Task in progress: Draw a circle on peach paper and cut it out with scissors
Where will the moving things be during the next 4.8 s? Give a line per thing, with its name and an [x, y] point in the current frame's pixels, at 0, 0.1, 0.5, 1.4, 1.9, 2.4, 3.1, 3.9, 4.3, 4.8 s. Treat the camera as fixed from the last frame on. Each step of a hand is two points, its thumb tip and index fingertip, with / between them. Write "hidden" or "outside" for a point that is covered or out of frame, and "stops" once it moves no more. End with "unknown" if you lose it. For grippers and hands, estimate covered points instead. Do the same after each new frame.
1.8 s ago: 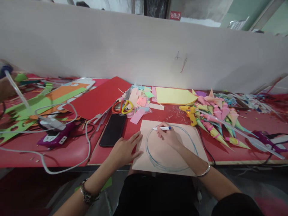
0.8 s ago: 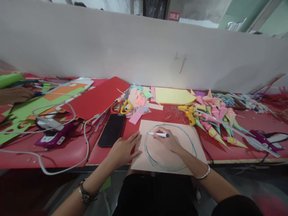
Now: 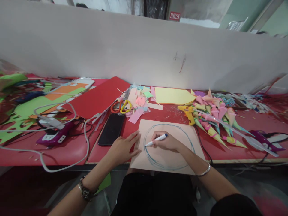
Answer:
peach paper sheet with a drawn circle: [168, 151] [168, 151] [168, 151] [172, 148] [169, 145] [156, 137] stops
white marker with blue end: [157, 140] [156, 138] [158, 147] [184, 135] [191, 151] [176, 136] [175, 150] [183, 145] [197, 139] [187, 138]
left hand: [139, 150]/[141, 135] [139, 150]/[141, 135] [139, 150]/[141, 135] [140, 145]/[140, 133] [141, 143]/[141, 134] unknown
right hand: [153, 142]/[153, 142] [153, 140]/[153, 141] [156, 152]/[156, 152] [181, 135]/[175, 138] [188, 152]/[184, 144] [174, 138]/[170, 133] [168, 146]/[173, 153] [175, 142]/[179, 149] [188, 134]/[191, 142] [180, 136]/[184, 142]

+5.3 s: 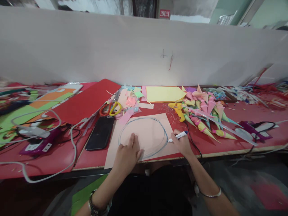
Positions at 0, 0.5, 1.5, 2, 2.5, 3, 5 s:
white marker with blue end: [178, 136] [171, 140] [160, 150] [146, 156] [139, 158] [138, 161] [141, 110]
left hand: [140, 148]/[138, 137] [126, 144]/[143, 124] [152, 152]/[155, 143] [138, 151]/[141, 156] [131, 144]/[138, 146] [132, 151]/[139, 157] [113, 109]/[109, 105]
right hand: [171, 134]/[175, 140] [167, 134]/[160, 139] [150, 145]/[151, 145] [146, 159]/[143, 155] [139, 162]/[141, 160] [138, 166]/[141, 163] [156, 143]/[151, 143]

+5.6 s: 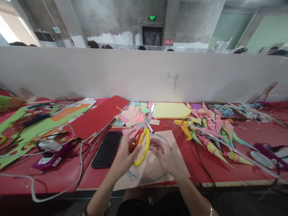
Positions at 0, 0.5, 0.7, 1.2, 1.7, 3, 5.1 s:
scissors with red and yellow handles: [144, 136] [168, 149] [172, 148] [174, 146] hidden [176, 142] [182, 152]
left hand: [141, 142]/[136, 129] [142, 170]/[142, 151] [129, 184]/[130, 162] [138, 190]/[141, 169] [163, 164]/[165, 164] [150, 155]/[151, 167] [127, 112]/[126, 114]
right hand: [151, 146]/[148, 141] [160, 150]/[160, 153] [164, 146]/[163, 155] [169, 138]/[166, 145] unknown

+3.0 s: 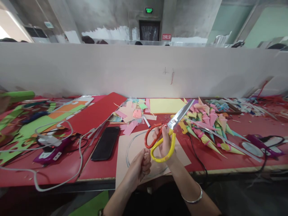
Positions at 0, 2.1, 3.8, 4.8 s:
peach paper sheet with a drawn circle: [148, 151] [148, 151] [149, 153] [124, 117]
scissors with red and yellow handles: [166, 132] [169, 140] [177, 151] [167, 145]
left hand: [146, 148]/[147, 159] [124, 109]/[123, 110] [139, 137]/[135, 137] [104, 125]/[104, 123]
right hand: [162, 127]/[158, 135] [164, 136]/[161, 142] [171, 144]/[168, 152] [161, 147]/[158, 146]

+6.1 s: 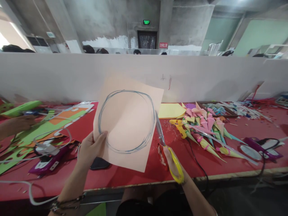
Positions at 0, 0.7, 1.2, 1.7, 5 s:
peach paper sheet with a drawn circle: hidden hidden [129, 125] [128, 127] [147, 133]

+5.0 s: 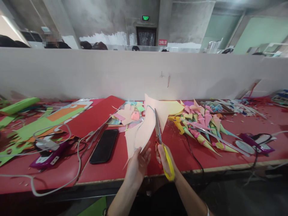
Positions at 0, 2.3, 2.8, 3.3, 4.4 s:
peach paper sheet with a drawn circle: [145, 127] [115, 107] [115, 104] [113, 105] [116, 113]
left hand: [143, 147]/[145, 144] [115, 134]/[117, 149] [112, 132]/[115, 145] [113, 132]/[114, 143] [123, 130]/[126, 133]
right hand: [158, 146]/[156, 152] [165, 144]/[158, 149] [166, 144]/[159, 150] [164, 145]/[158, 147] [160, 146]/[155, 153]

